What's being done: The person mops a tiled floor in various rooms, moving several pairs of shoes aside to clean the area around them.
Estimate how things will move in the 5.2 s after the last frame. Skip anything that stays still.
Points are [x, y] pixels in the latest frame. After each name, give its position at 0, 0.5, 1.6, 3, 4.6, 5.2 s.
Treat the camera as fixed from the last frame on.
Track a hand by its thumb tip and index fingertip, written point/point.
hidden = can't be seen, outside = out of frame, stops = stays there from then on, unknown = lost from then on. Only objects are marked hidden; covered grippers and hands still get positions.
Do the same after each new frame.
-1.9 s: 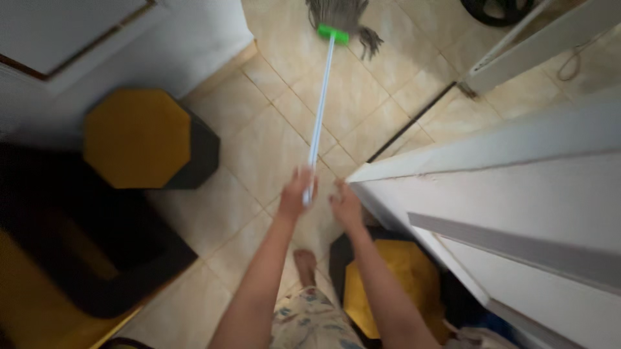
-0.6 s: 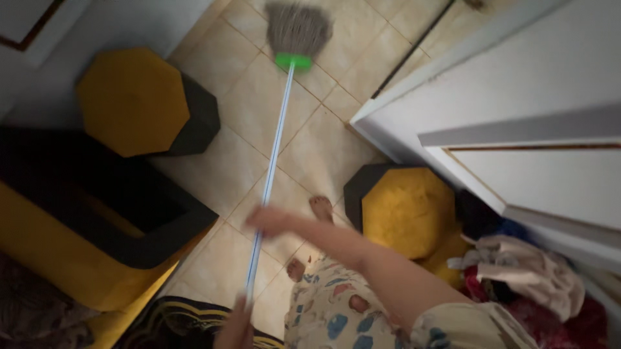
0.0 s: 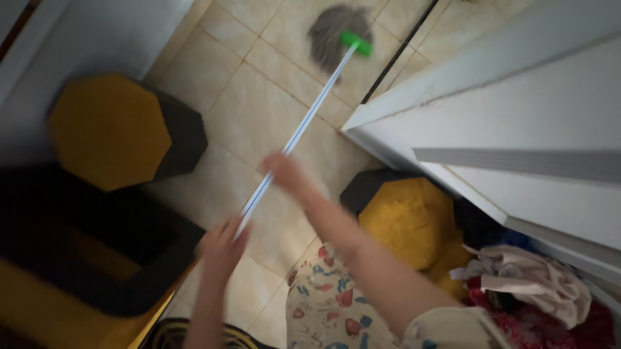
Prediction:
string mop with blue handle and green clamp: [310, 114] [373, 73] [296, 194] [251, 221] [309, 227] [334, 310]
left hand: [246, 227]/[240, 219] [339, 170]/[339, 152] [287, 343]/[274, 320] outside outside/[351, 329] outside
right hand: [266, 169]/[266, 167] [359, 132]/[351, 117] [291, 263]/[277, 253] [297, 288]/[283, 289] [330, 256]/[320, 253] outside

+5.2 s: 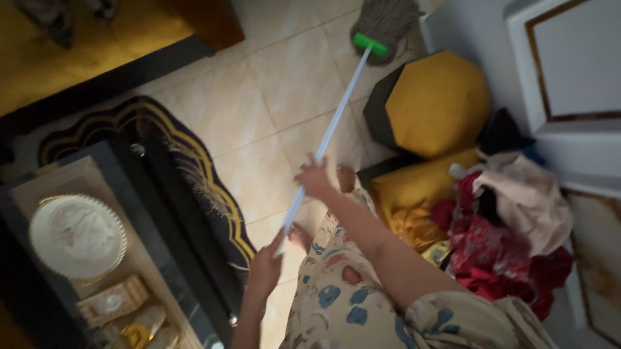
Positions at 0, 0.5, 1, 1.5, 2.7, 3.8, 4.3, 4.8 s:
string mop with blue handle and green clamp: [340, 114] [264, 183] [353, 120] [276, 150] [245, 237] [202, 198] [278, 325] [291, 230]
left hand: [280, 257]/[280, 228] [190, 331]/[180, 311] [301, 222]/[297, 206] [289, 297]/[274, 277] outside [294, 311]/[270, 301] outside [321, 348]/[305, 332]
right hand: [305, 190]/[298, 183] [230, 243]/[227, 238] [330, 164]/[320, 156] [281, 214]/[276, 215] [283, 311]/[275, 310] [271, 236]/[260, 240] outside [301, 257]/[294, 251]

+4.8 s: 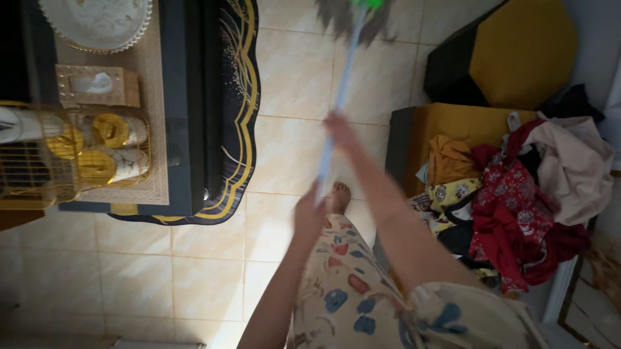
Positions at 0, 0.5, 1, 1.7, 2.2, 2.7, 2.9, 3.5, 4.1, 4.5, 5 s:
string mop with blue handle and green clamp: [345, 78] [401, 82] outside [364, 170] [343, 206] [329, 206] [297, 242] [291, 171] [238, 257] [256, 207] outside
left hand: [326, 201]/[317, 179] [426, 252]/[400, 245] [474, 105]/[462, 106] [321, 316]/[307, 325] [306, 317]/[306, 313] outside outside [287, 304]/[277, 310] outside [265, 348]/outside outside
right hand: [324, 136]/[320, 126] [382, 149]/[378, 139] [428, 55]/[422, 48] [322, 200]/[328, 204] [324, 212]/[322, 216] [306, 236]/[314, 227] [290, 269]/[293, 268] [292, 198]/[295, 176] [258, 238]/[256, 238] [261, 224]/[266, 220] outside

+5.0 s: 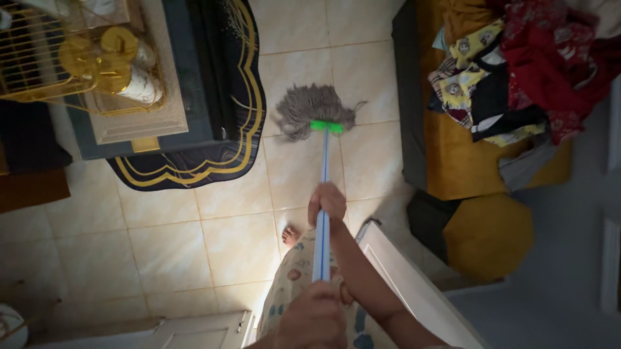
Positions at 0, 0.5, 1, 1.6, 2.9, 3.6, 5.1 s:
string mop with blue handle and green clamp: [325, 170] [372, 39] [377, 201] [320, 265] outside outside outside
left hand: [334, 324]/[336, 322] [390, 158]/[402, 142] outside outside outside outside outside
right hand: [317, 191]/[321, 206] [356, 70]/[365, 80] [360, 215]/[362, 224] [308, 250]/[311, 252] outside outside outside

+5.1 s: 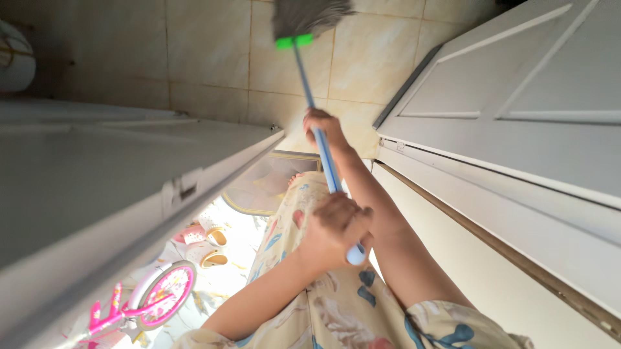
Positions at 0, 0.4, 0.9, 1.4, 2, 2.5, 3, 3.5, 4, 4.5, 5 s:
string mop with blue handle and green clamp: [309, 97] [330, 175] [404, 116] [405, 115] [309, 254] [324, 188] [282, 285] [361, 284] outside outside outside
left hand: [363, 231]/[370, 215] [403, 342]/[403, 340] [421, 262]/[434, 255] [370, 231]/[380, 231] outside [292, 329]/[295, 327] outside outside outside outside outside
right hand: [310, 130]/[309, 129] [331, 197]/[335, 199] [401, 131]/[397, 136] [378, 145]/[388, 126] [289, 243]/[294, 239] [312, 198]/[312, 189] [266, 273]/[270, 279] [323, 259]/[325, 259] [321, 347]/outside [292, 336]/[295, 337] [266, 341]/[268, 347]

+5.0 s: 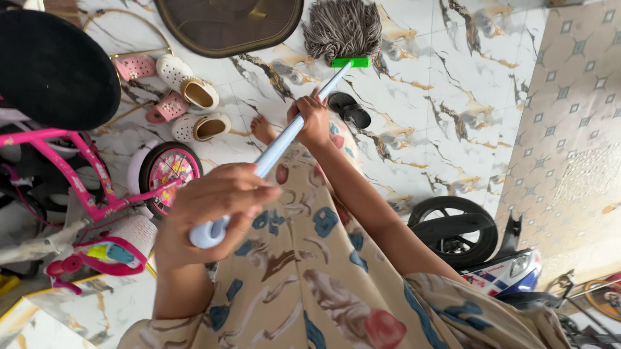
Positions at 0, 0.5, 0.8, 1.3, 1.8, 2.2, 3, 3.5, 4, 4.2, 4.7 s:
string mop with blue handle and green clamp: [325, 92] [289, 145] [363, 140] [428, 129] [300, 184] [337, 147] [337, 25] [227, 28] [215, 31] [215, 23] [215, 23]
small pink clog: [167, 108] [167, 108] [167, 108] [167, 108] [167, 108] [167, 108] [167, 108] [167, 108] [162, 110] [166, 110] [169, 84]
white clog with tan strap: [186, 81] [186, 81] [186, 81] [186, 81] [186, 81] [186, 81] [186, 81] [186, 81] [186, 81] [186, 81] [219, 72]
left hand: [255, 212]/[274, 192] [343, 333]/[384, 307] [479, 306]/[517, 291] [476, 262]/[500, 252] [422, 333]/[435, 312] [382, 310]/[400, 303] [283, 152]/[255, 123] [217, 142]/[207, 138] [185, 114]/[167, 110] [180, 111]/[160, 107] [172, 87]/[157, 77]
right hand: [296, 109]/[300, 114] [283, 165]/[287, 167] [353, 162]/[355, 162] [401, 141]/[407, 142] [300, 192]/[307, 191] [332, 165]/[334, 165] [311, 49]/[315, 52] [162, 48]/[167, 42] [147, 53]/[137, 47] [180, 79]/[164, 68] [236, 72]/[231, 62]

